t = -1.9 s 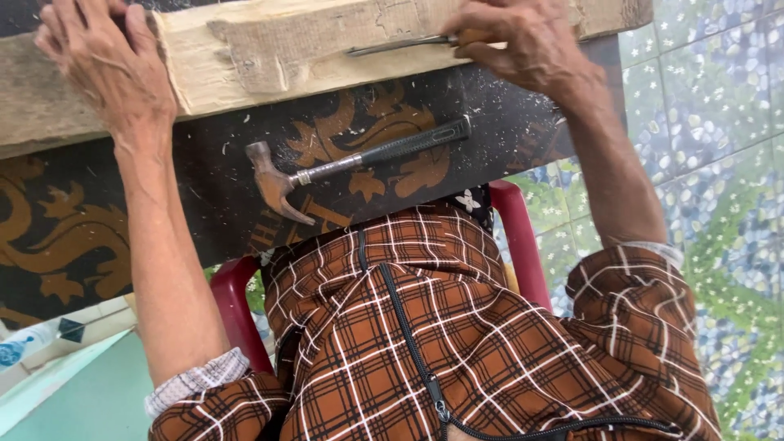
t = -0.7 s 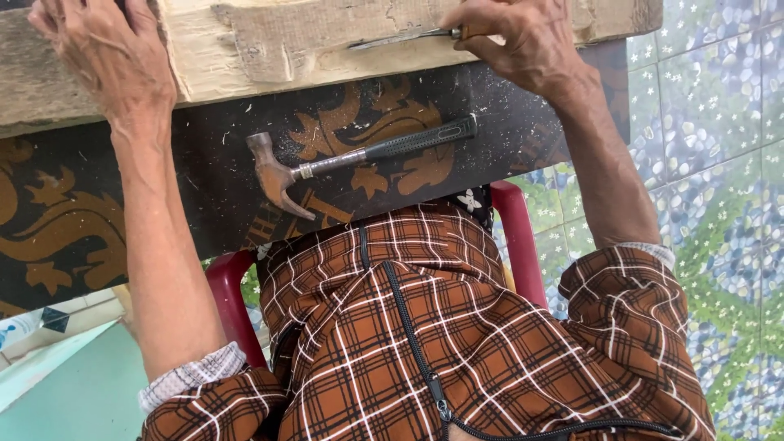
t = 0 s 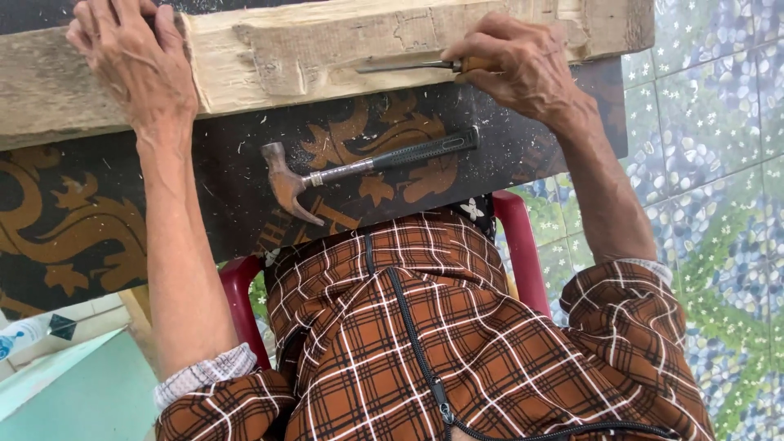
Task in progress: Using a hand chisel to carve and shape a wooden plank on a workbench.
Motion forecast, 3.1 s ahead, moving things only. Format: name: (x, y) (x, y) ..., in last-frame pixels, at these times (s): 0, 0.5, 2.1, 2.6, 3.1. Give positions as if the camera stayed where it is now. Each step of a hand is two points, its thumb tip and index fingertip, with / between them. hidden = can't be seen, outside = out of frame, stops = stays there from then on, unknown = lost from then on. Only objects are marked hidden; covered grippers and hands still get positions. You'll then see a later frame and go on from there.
wood-handled chisel: (446, 65) (430, 67) (415, 62) (426, 64) (425, 63)
right hand: (462, 63)/(451, 50) (442, 71)/(433, 58) (427, 62)/(424, 60) (437, 65)/(438, 59) (434, 75)/(430, 59)

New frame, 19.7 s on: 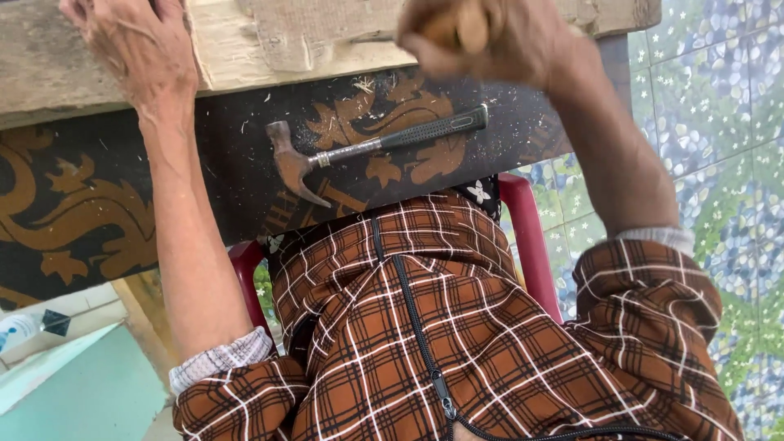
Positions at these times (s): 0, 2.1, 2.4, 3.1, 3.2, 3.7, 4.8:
wood-handled chisel: (414, 34) hidden (396, 12) (428, 148) (430, 123) (471, 63) (467, 72)

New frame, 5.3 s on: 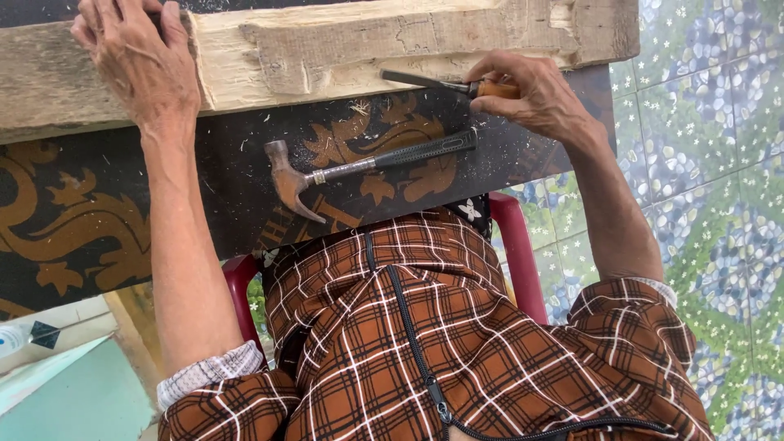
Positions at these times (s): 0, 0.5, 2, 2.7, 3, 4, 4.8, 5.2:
wood-handled chisel: (463, 88) (454, 83) (457, 87) (421, 91) (468, 87) (447, 97) (453, 94) (472, 73)
right hand: (473, 102)/(474, 83) (462, 94)/(463, 75) (464, 96)/(466, 82) (435, 97)/(436, 84) (480, 96)/(483, 81) (454, 106)/(458, 88) (456, 106)/(457, 89) (486, 84)/(483, 71)

